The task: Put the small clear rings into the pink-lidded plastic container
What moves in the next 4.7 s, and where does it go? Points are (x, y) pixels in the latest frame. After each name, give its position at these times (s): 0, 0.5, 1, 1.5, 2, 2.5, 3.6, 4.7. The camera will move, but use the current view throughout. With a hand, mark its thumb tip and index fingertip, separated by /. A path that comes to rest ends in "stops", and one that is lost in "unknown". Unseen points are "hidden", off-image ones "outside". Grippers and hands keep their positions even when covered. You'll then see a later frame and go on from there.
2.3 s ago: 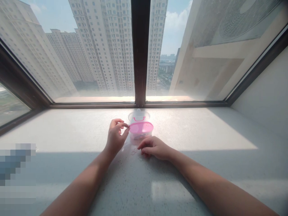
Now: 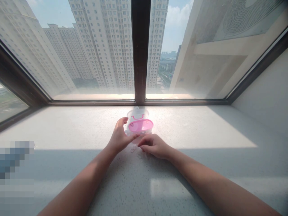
small clear ring: (134, 148) (134, 149) (135, 149) (137, 144) (137, 143) (143, 138) (138, 146) (139, 144)
left hand: (138, 134)/(129, 120) (134, 132)/(129, 121) (129, 132)/(125, 119) (133, 146)/(133, 147) (135, 147)/(135, 151) (134, 147)/(135, 147) (139, 147)/(139, 147) (141, 145)/(139, 146)
right hand: (142, 149)/(138, 148) (138, 156)/(130, 154) (139, 152)/(136, 155) (142, 145)/(139, 146) (143, 147)/(138, 145) (145, 140)/(143, 142) (139, 147)/(139, 147) (139, 146)/(141, 150)

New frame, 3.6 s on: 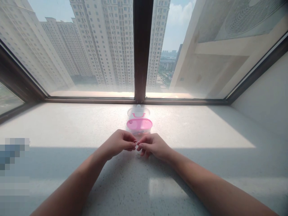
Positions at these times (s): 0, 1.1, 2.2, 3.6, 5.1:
left hand: (138, 146)/(138, 146) (140, 144)/(138, 145) (135, 141)/(135, 143) (136, 142)/(136, 143) (138, 142)/(136, 145)

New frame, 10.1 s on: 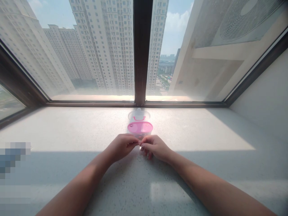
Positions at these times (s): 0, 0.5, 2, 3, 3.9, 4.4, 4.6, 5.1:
small clear ring: (140, 142) (140, 145) (131, 130) (132, 127) hidden hidden hidden hidden
left hand: (138, 143)/(140, 146) (139, 146)/(139, 151) (130, 132)/(130, 133) (130, 134)/(132, 130) (133, 135)/(134, 133) (132, 133)/(132, 131) (132, 133)/(132, 130) (133, 148)/(132, 152)
right hand: (141, 146)/(141, 147) (142, 148)/(141, 149) (140, 150)/(141, 152) (140, 150)/(140, 152) (141, 150)/(141, 152) (141, 150)/(141, 152) (141, 150)/(141, 152) (142, 161)/(139, 158)

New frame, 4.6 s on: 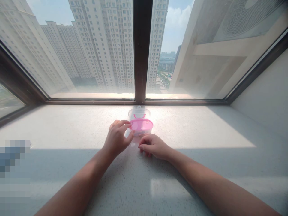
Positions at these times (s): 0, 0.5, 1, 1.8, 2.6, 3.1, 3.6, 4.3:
small clear ring: hidden (139, 154) (148, 136) (141, 141) (141, 142) (141, 145) (147, 144) (143, 146)
left hand: (133, 131)/(133, 127) (133, 145)/(133, 149) (137, 146)/(141, 144) (137, 145)/(138, 146) (137, 140)/(137, 141) (138, 143)/(138, 146) (144, 149)/(146, 148) (142, 145)/(143, 144)
right hand: (141, 147)/(141, 149) (143, 158)/(140, 155) (149, 136)/(151, 137) (144, 144)/(143, 143) (143, 144)/(143, 145) (143, 149)/(144, 149) (148, 144)/(147, 144) (145, 148)/(146, 149)

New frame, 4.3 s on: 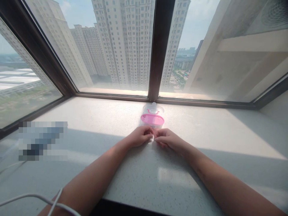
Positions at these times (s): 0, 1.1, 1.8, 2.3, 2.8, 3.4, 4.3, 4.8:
left hand: (153, 137)/(153, 137) (142, 120)/(141, 121) (150, 135)/(148, 135) (153, 135)/(152, 136) (154, 137)/(151, 138) (153, 135)/(151, 137) (151, 135)/(148, 137) (152, 137)/(149, 139)
right hand: (155, 139)/(156, 140) (153, 137)/(152, 138) (154, 135)/(152, 134) (153, 135)/(153, 136) (152, 137)/(155, 142) (152, 138)/(152, 140) stops

